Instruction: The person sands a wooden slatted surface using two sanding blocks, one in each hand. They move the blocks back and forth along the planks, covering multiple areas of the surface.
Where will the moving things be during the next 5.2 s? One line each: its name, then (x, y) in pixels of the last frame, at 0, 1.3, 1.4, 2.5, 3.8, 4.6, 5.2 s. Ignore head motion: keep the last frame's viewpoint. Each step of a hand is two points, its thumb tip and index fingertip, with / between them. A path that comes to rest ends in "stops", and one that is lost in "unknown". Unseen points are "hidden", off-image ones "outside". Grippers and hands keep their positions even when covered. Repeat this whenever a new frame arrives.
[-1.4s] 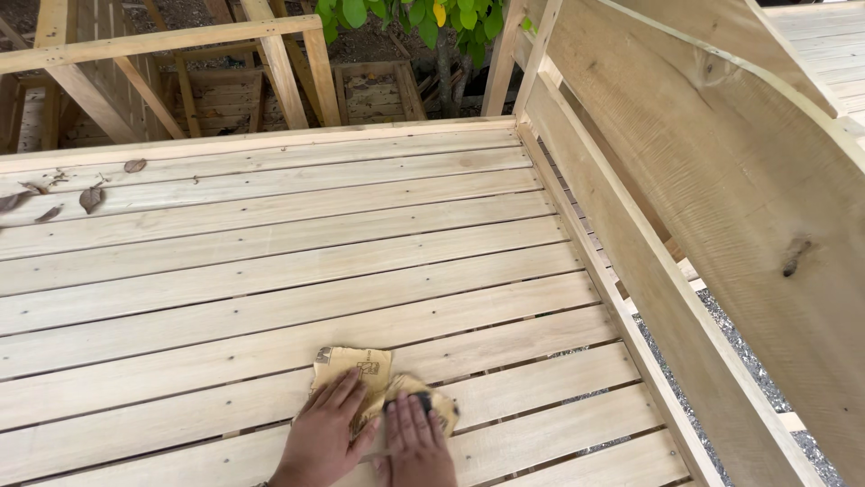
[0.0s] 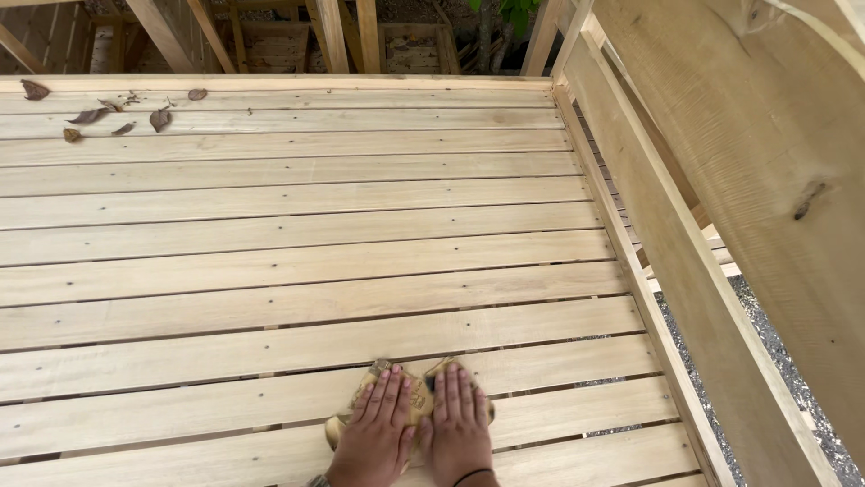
tan sandpaper pad with printed backing: (378, 406) (413, 420) (392, 424) outside (406, 456) (321, 405) (365, 387)
black and tan sandpaper pad: (456, 396) (480, 419) (521, 412) (546, 477) (490, 432) (561, 355) (529, 339)
left hand: (402, 418)/(392, 372) (442, 429)/(423, 387) (421, 432)/(402, 389) outside/(425, 480) (434, 477)/(426, 425) (352, 401)/(319, 371) (391, 388)/(364, 355)
right hand: (447, 404)/(466, 365) (464, 440)/(475, 394) (505, 435)/(514, 390) (504, 475)/(552, 449) (470, 450)/(483, 403) (534, 366)/(547, 332) (509, 358)/(516, 322)

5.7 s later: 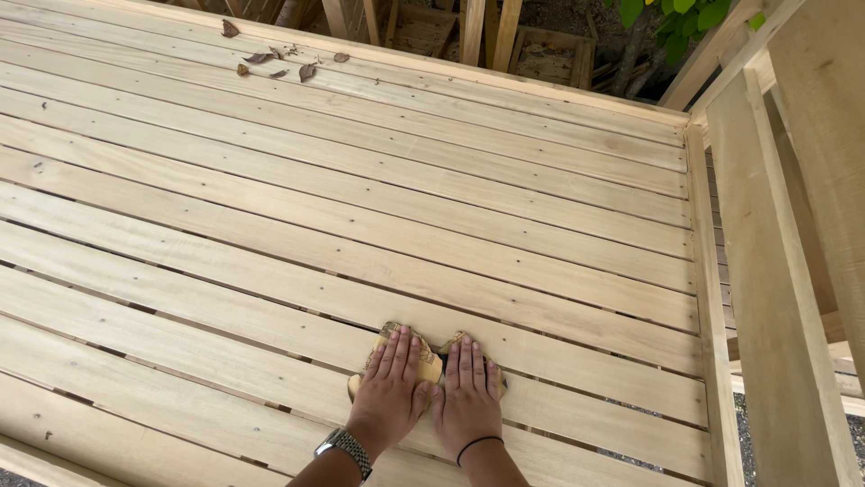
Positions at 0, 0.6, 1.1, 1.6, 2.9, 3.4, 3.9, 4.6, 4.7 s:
tan sandpaper pad with printed backing: (399, 364) (326, 342) (197, 295) (212, 262) (279, 211) (303, 200) (233, 175) (213, 157) (253, 155)
black and tan sandpaper pad: (472, 365) (458, 351) (561, 384) (499, 322) (410, 237) (378, 215) (518, 234) (521, 212) (472, 190)
left hand: (422, 380)/(408, 339) (343, 355)/(332, 315) (231, 290)/(210, 262) (237, 264)/(223, 236) (289, 217)/(287, 192) (314, 211)/(309, 184) (259, 176)/(241, 154) (241, 160)/(226, 139) (274, 161)/(264, 140)
right hand: (450, 381)/(470, 342) (433, 362)/(459, 332) (522, 346)/(572, 345) (469, 316)/(503, 298) (387, 244)/(412, 222) (356, 220)/(384, 201) (488, 212)/(526, 208) (492, 200)/(524, 188) (446, 185)/(475, 172)

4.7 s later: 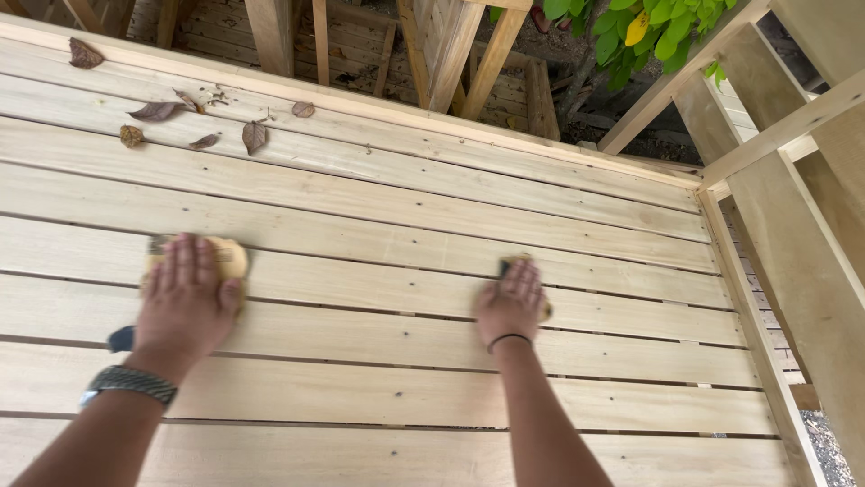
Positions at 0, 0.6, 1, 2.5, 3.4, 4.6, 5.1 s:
tan sandpaper pad with printed backing: (195, 271) (144, 258) (289, 253) (212, 225) (340, 383) (197, 345) (209, 257)
black and tan sandpaper pad: (522, 287) (561, 282) (410, 254) (505, 244) (420, 365) (502, 380) (406, 282)
left hand: (236, 276)/(207, 238) (188, 254)/(148, 220) (305, 259)/(287, 220) (246, 227)/(221, 192) (373, 410)/(352, 358) (206, 374)/(197, 317) (222, 275)/(209, 229)
right hand: (489, 283)/(516, 260) (523, 268)/(551, 250) (394, 271)/(406, 235) (475, 243)/(494, 217) (411, 377)/(432, 337) (462, 371)/(497, 342) (381, 296)/(402, 261)

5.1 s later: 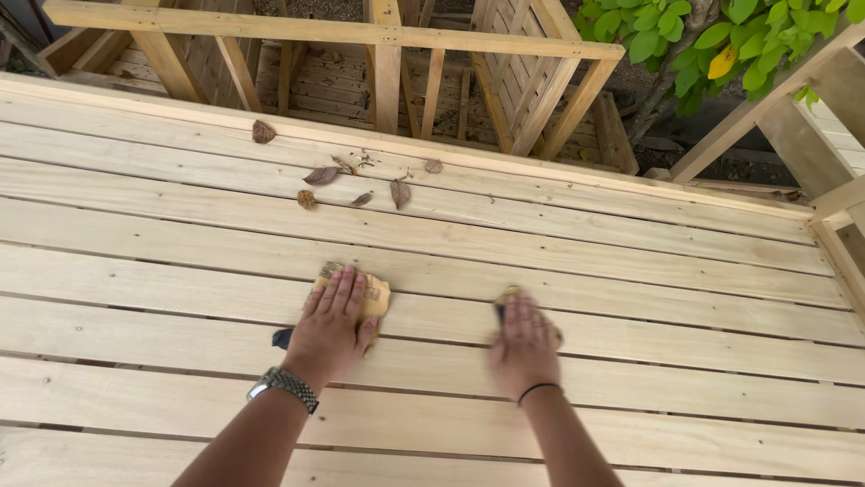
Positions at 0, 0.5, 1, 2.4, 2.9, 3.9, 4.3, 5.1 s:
tan sandpaper pad with printed backing: (349, 299) (407, 276) (429, 264) (354, 231) (394, 219) stops
black and tan sandpaper pad: (526, 321) (470, 260) (514, 270) (461, 211) (480, 208) (458, 217) (530, 194) (562, 230)
left hand: (373, 318)/(358, 276) (430, 293)/(421, 252) (522, 224)/(519, 201) (381, 229)/(371, 200) (422, 222)/(407, 191) (441, 235)/(439, 207) (436, 226)/(424, 196) (432, 227)/(422, 196)
right hand: (504, 335)/(519, 300) (458, 280)/(468, 247) (479, 275)/(492, 246) (443, 230)/(463, 209) (479, 226)/(498, 202) (460, 205)/(459, 199) (533, 202)/(533, 189) (536, 228)/(545, 218)

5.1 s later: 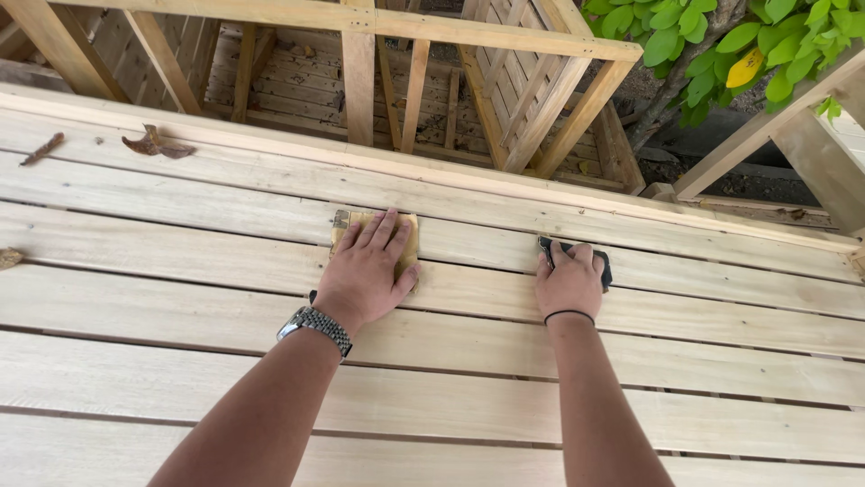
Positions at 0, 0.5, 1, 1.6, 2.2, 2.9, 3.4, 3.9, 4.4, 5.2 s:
tan sandpaper pad with printed backing: (374, 245) (293, 225) (365, 211) (368, 205) (401, 210) (369, 203) (421, 211) (473, 221) (475, 234) (465, 243)
black and tan sandpaper pad: (574, 262) (605, 262) (557, 223) (578, 221) (570, 221) (640, 236) (544, 215) (534, 225) (588, 251) (559, 261)
left hand: (416, 263)/(404, 220) (343, 228)/(326, 188) (405, 221)/(396, 189) (409, 217)/(394, 183) (433, 223)/(418, 188) (410, 214)/(396, 181) (451, 222)/(439, 191) (504, 238)/(492, 206) (507, 250)/(495, 216) (494, 258)/(484, 221)
right hand: (542, 260)/(552, 246) (565, 258)/(577, 237) (533, 226)/(538, 210) (552, 222)/(559, 205) (551, 223)/(563, 210) (617, 231)/(626, 220) (531, 223)/(538, 209) (518, 237)/(527, 222) (567, 265)/(578, 254) (549, 281)/(556, 262)

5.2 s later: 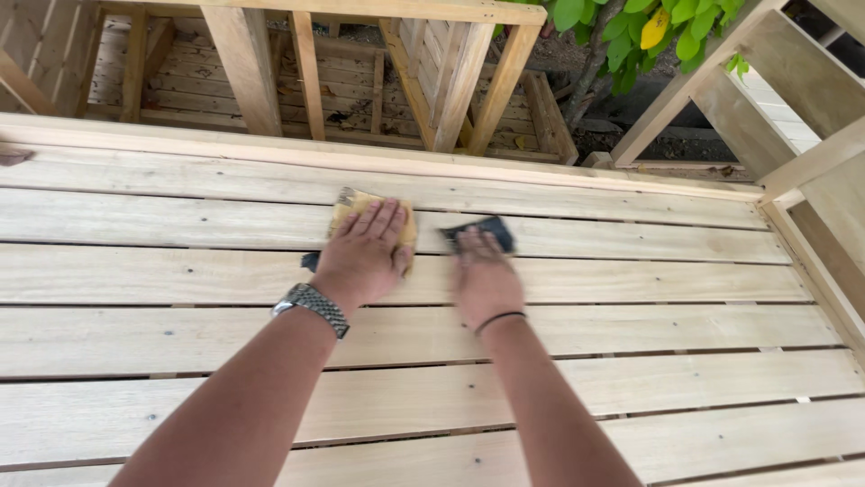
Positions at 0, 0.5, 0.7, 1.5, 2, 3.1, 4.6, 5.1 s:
tan sandpaper pad with printed backing: (372, 227) (332, 206) (272, 195) (72, 185) (197, 181) (192, 191) (168, 251) (152, 249)
black and tan sandpaper pad: (478, 237) (422, 205) (463, 199) (485, 192) (405, 185) (346, 199) (411, 249) (394, 246)
left hand: (402, 240)/(393, 202) (360, 219)/(350, 187) (301, 203)/(292, 171) (132, 183)/(119, 153) (228, 189)/(223, 161) (225, 202)/(218, 170) (209, 275)/(215, 230) (195, 276)/(199, 230)
right hand: (470, 258)/(478, 238) (407, 222)/(420, 203) (442, 211)/(453, 194) (453, 191)/(466, 179) (384, 196)/(398, 181) (326, 218)/(339, 199) (378, 262)/(389, 238) (363, 263)/(374, 239)

